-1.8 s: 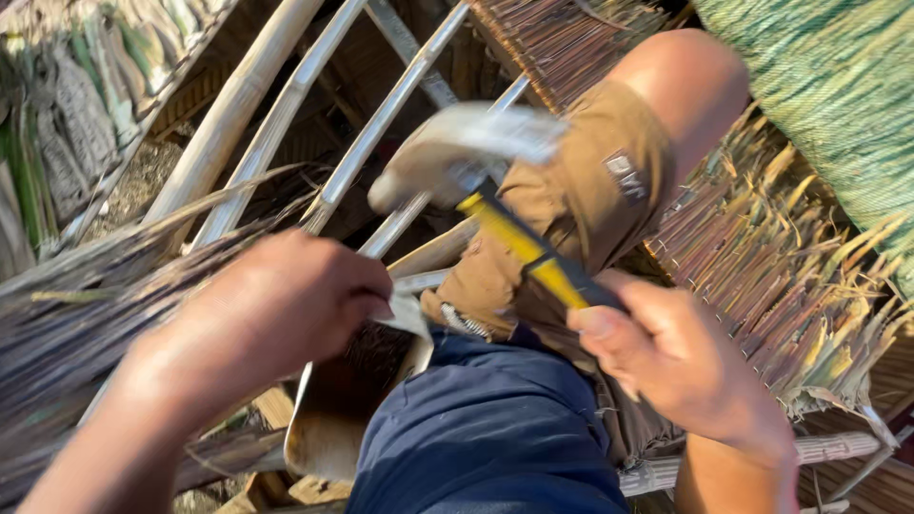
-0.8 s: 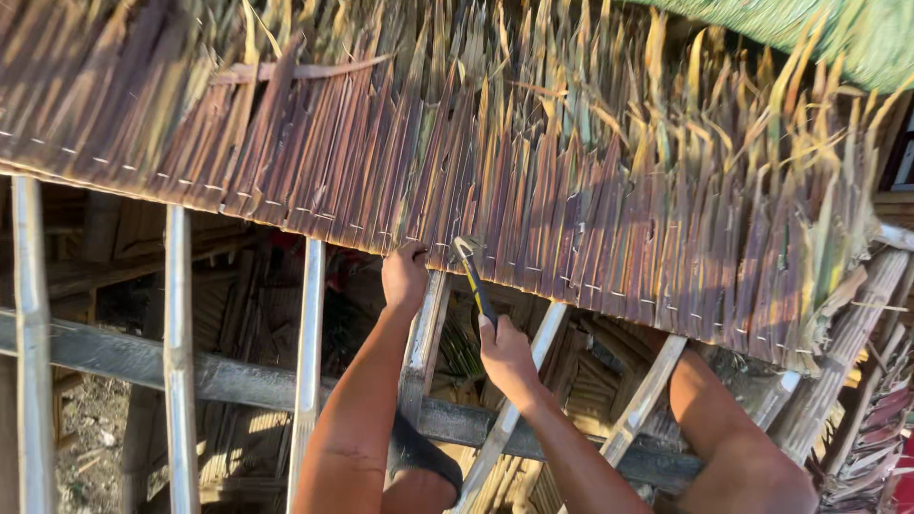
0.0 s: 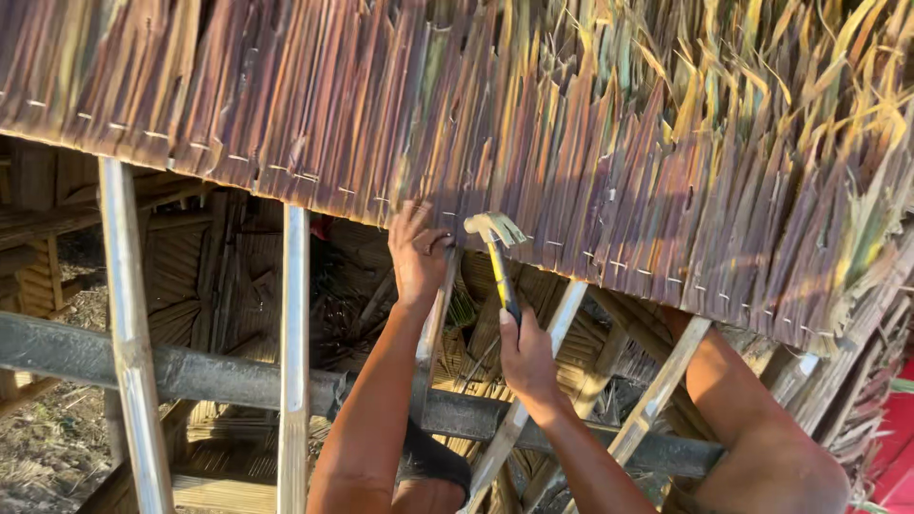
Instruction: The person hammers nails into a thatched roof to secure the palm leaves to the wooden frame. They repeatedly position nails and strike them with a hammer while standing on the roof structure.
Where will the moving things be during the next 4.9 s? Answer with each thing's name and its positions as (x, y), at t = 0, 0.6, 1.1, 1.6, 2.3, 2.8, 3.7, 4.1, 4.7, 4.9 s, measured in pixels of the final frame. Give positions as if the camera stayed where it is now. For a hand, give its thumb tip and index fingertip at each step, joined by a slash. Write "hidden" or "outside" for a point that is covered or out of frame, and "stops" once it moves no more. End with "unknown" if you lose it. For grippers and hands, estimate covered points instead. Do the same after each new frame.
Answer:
claw hammer with yellow and black handle: (500, 268) (493, 275) (547, 262) (686, 325) (506, 262) (520, 348) outside outside outside hidden
left hand: (435, 239)/(441, 233) (409, 220)/(407, 226) (406, 226)/(406, 231) (395, 234)/(396, 233) (413, 225)/(405, 239) (418, 242)/(410, 223) outside outside outside outside
right hand: (503, 317)/(506, 326) (497, 318)/(506, 328) (541, 332)/(531, 338) (574, 343)/(549, 336) (504, 329)/(503, 326) (528, 393)/(529, 405) outside outside unknown

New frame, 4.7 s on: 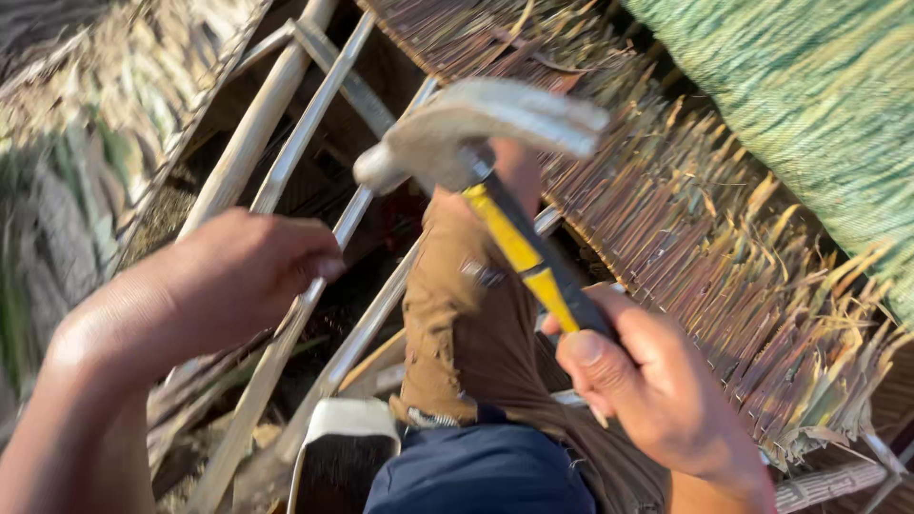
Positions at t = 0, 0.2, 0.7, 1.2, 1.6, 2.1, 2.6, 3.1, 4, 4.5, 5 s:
claw hammer with yellow and black handle: (511, 236) (650, 91) (529, 145) (531, 143) (520, 150) (522, 170) (574, 140) (561, 134) (592, 130) (423, 193) (314, 336)
left hand: (335, 261)/(333, 262) (432, 32)/(431, 38) (492, 131)/(493, 129) (498, 142)/(500, 141) (499, 141)/(502, 140) (485, 137)/(477, 147) (486, 138)/(481, 141) (488, 132)/(480, 138) (459, 127)/(462, 131) (375, 300)/(377, 301) (381, 373)/(380, 357)
right hand: (575, 339)/(556, 332) (651, 175)/(632, 189) (527, 171)/(529, 187) (523, 155)/(522, 170) (516, 167)/(514, 184) (514, 185)/(511, 201) (549, 155)/(538, 169) (536, 142)/(529, 157) (588, 160)/(580, 178) (472, 222)/(487, 244) (363, 350)/(389, 349)

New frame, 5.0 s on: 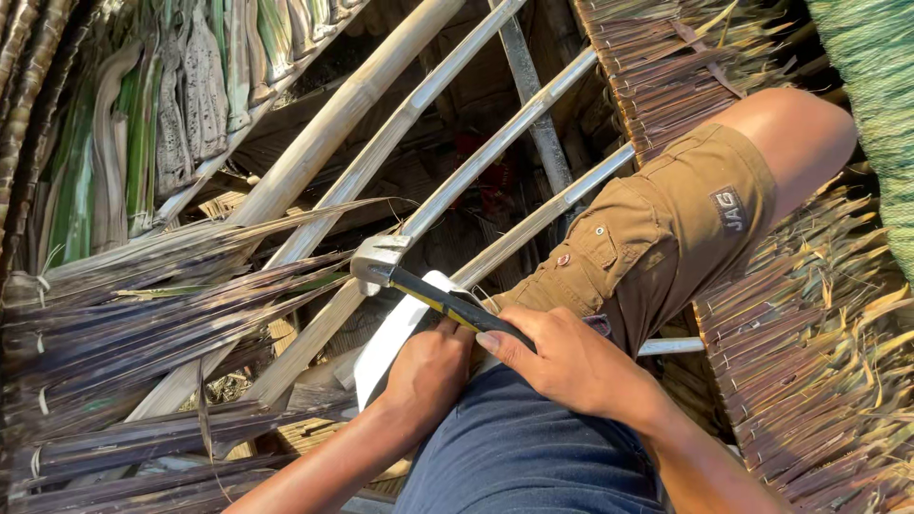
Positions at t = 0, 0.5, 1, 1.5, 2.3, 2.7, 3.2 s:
claw hammer with yellow and black handle: (436, 298) (455, 270) outside (668, 75) (664, 50) (634, 72) (632, 67)
small metal nail: hidden hidden (617, 16) (611, 27) (599, 52) hidden hidden
left hand: (461, 348)/(465, 332) (455, 364)/(466, 346) (622, 20)/(632, 16) (609, 29)/(612, 27) (596, 52)/(600, 51) (592, 31)/(587, 23) (590, 36)/(578, 40)
right hand: (487, 336)/(503, 341) (501, 308)/(508, 317) (882, 84)/(831, 129) (669, 99)/(658, 120) (636, 68)/(626, 93) (628, 90)/(620, 115) (627, 80)/(621, 103)

